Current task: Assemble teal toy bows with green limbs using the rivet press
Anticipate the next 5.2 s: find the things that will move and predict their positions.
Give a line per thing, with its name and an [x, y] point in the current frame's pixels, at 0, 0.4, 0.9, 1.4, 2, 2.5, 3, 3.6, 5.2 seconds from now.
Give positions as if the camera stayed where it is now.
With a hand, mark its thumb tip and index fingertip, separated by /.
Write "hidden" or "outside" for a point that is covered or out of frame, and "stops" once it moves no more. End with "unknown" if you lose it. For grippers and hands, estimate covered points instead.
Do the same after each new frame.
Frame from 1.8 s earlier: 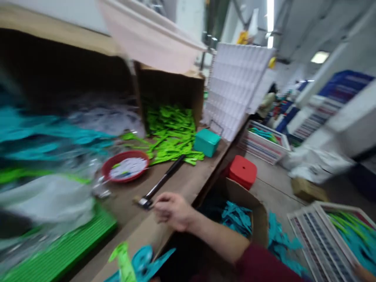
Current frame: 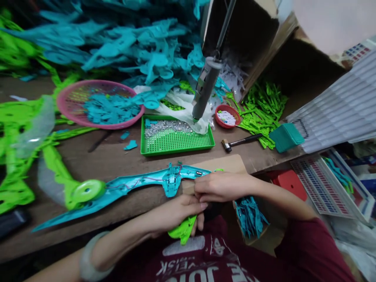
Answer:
green limb half with round hub (ribbed inner side): [189, 219] [195, 224] [199, 226] [194, 240] [197, 179] [189, 161] [181, 165] [195, 186] hidden
left hand: [212, 205]/[204, 230] [217, 212]/[208, 227] [218, 228]/[212, 234] [220, 226]/[208, 240] [191, 192]/[193, 182] [178, 174]/[181, 160] [193, 169]/[196, 163] [206, 187]/[202, 193] unknown
right hand: [198, 205]/[200, 204] [202, 205]/[204, 205] [206, 215]/[202, 217] [206, 215]/[203, 219] [217, 186]/[215, 184] [218, 169]/[218, 170] [214, 169]/[214, 169] [209, 177]/[196, 173] [221, 168]/[217, 181]

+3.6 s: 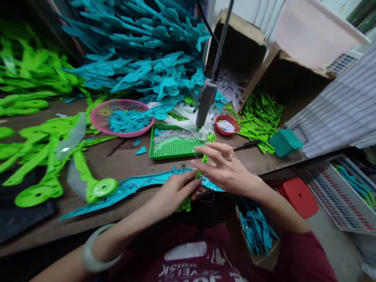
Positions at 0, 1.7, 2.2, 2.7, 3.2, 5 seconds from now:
green limb half with round hub (ribbed inner side): [194, 182] hidden hidden [212, 181] [211, 183] [274, 150]
right hand: [206, 173]/[195, 169] [219, 168]/[216, 182] [204, 176]/[206, 173] [217, 178]/[216, 179] [215, 181]/[214, 181] [295, 145]/[289, 146]

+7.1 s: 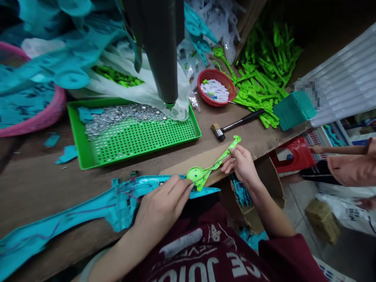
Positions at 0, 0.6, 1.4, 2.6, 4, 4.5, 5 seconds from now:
green limb half with round hub (ribbed inner side): [214, 166] [211, 165] [208, 163] [205, 165] [208, 165] stops
left hand: [190, 187]/[191, 186] [191, 186]/[190, 186] [199, 186]/[199, 187] [186, 185]/[184, 189] [171, 198]/[182, 191] unknown
right hand: [226, 148]/[229, 151] [223, 148]/[228, 148] [211, 171]/[208, 173] [202, 168]/[201, 170] [197, 192]/[194, 189] unknown

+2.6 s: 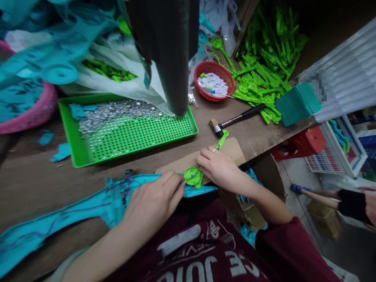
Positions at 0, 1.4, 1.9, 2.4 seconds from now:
left hand: [183, 183]/[181, 187] [168, 196]/[180, 189] unknown
right hand: [200, 165]/[199, 167] [194, 190]/[191, 187] unknown

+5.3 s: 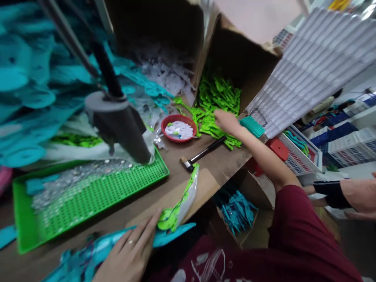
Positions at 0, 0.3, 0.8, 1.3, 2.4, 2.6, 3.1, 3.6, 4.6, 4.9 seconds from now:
green limb cover with smooth round hub: hidden [228, 161] [217, 167] [185, 199] [184, 201] [183, 200] [181, 204] [181, 203] [187, 202] [187, 203]
left hand: [135, 257]/[157, 232] [134, 256]/[157, 231] [144, 251]/[158, 230] [142, 252]/[158, 228] [139, 256]/[158, 228] [147, 250]/[160, 228] [143, 249]/[164, 226] [132, 261]/[166, 231] [184, 211]/[187, 211] [183, 210]/[186, 209]
right hand: [213, 120]/[213, 121] [227, 144]/[229, 144] [211, 189]/[209, 179] [170, 229]/[170, 212] [181, 239]/[171, 225] [179, 235]/[172, 226] [177, 238]/[169, 235] [198, 171]/[201, 170] [198, 169]/[196, 173] [201, 159]/[202, 157]

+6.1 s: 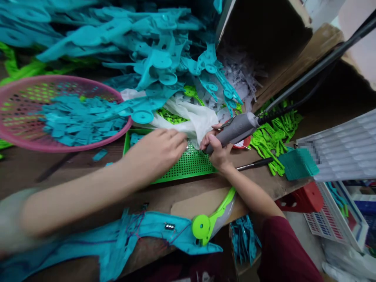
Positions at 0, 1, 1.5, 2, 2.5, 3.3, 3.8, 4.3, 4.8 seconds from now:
grey hanging electric screwdriver: [233, 132] [269, 158] [292, 174] [278, 176] [233, 134] [295, 171] [277, 216] [233, 134] [176, 124]
left hand: [178, 153]/[186, 153] [205, 246]/[216, 226] [197, 253]/[218, 230] [196, 252]/[218, 230] [199, 245]/[214, 228] [197, 245]/[212, 227] [200, 243]/[213, 227] [202, 240]/[211, 221] [197, 243]/[206, 222]

